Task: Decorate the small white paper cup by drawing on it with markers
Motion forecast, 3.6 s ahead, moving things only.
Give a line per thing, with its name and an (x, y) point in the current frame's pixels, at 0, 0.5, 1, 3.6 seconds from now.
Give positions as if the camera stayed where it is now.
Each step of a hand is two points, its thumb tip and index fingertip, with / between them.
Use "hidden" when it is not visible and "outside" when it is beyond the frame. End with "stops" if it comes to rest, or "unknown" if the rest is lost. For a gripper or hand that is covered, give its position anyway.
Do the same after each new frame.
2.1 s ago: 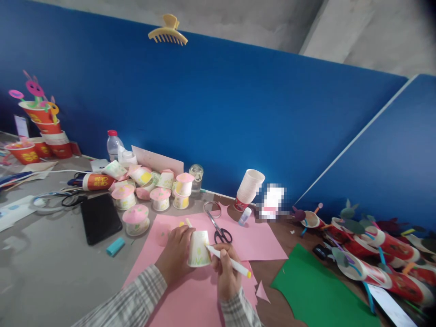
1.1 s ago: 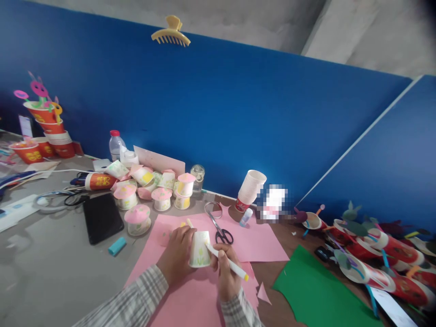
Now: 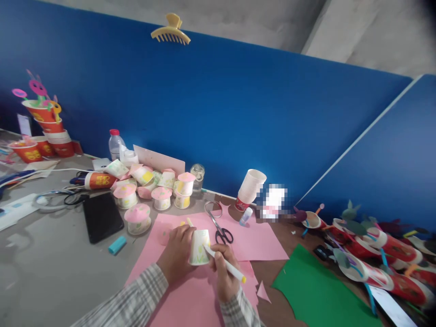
white marker with yellow end: (225, 263) (229, 262) (225, 262) (230, 249)
right hand: (218, 252)/(212, 251) (222, 250)/(214, 252) (217, 252)/(211, 252) (223, 242)/(227, 230)

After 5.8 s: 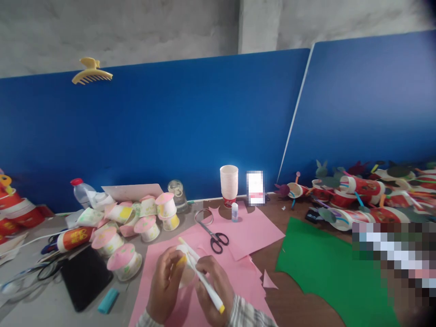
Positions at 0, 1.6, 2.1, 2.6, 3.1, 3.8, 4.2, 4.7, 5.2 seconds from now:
white marker with yellow end: (206, 286) (197, 289) (210, 285) (222, 282) (223, 238) (211, 232) stops
white marker with green end: (189, 248) (189, 248) (189, 248) (189, 248) (189, 248) (189, 248) (187, 248) (186, 253) (203, 259)
yellow marker cap: (182, 261) (170, 295) (198, 259) (215, 238) (226, 224) (215, 221) stops
left hand: (182, 265)/(174, 248) (156, 281)/(178, 262) unknown
right hand: (198, 283)/(195, 273) (190, 288)/(183, 289) unknown

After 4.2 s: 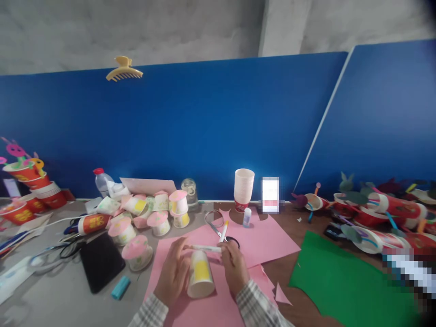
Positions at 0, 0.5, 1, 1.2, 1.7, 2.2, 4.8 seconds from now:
white marker with green end: (204, 248) (203, 252) (223, 261) (221, 260) (219, 258) (219, 256) (278, 233)
left hand: (187, 260)/(187, 238) (189, 260)/(190, 254) (202, 271)/(206, 265) (201, 271)/(203, 273) (199, 273)/(199, 277) (203, 281)/(204, 277) (167, 268)/(181, 266)
right hand: (223, 247)/(216, 246) (223, 248)/(219, 250) (211, 269)/(208, 263) (213, 265)/(208, 264) (213, 268)/(209, 266) (214, 274)/(210, 273) (285, 214)/(263, 223)

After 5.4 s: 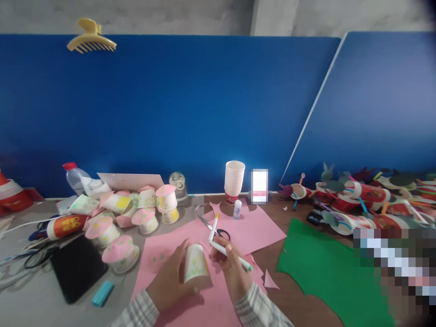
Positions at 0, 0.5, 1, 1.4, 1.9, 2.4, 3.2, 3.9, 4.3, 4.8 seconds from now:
white marker with green end: (230, 255) (228, 263) (223, 279) (222, 277) (224, 283) (223, 282) (224, 283) (224, 284) stops
right hand: (230, 246)/(217, 240) (219, 257)/(214, 249) (213, 271)/(206, 263) (213, 269)/(207, 262) (212, 273)/(206, 269) (212, 272)/(206, 267) (212, 274)/(205, 269) (212, 274)/(206, 270) (211, 275)/(205, 269) (208, 276)/(202, 269)

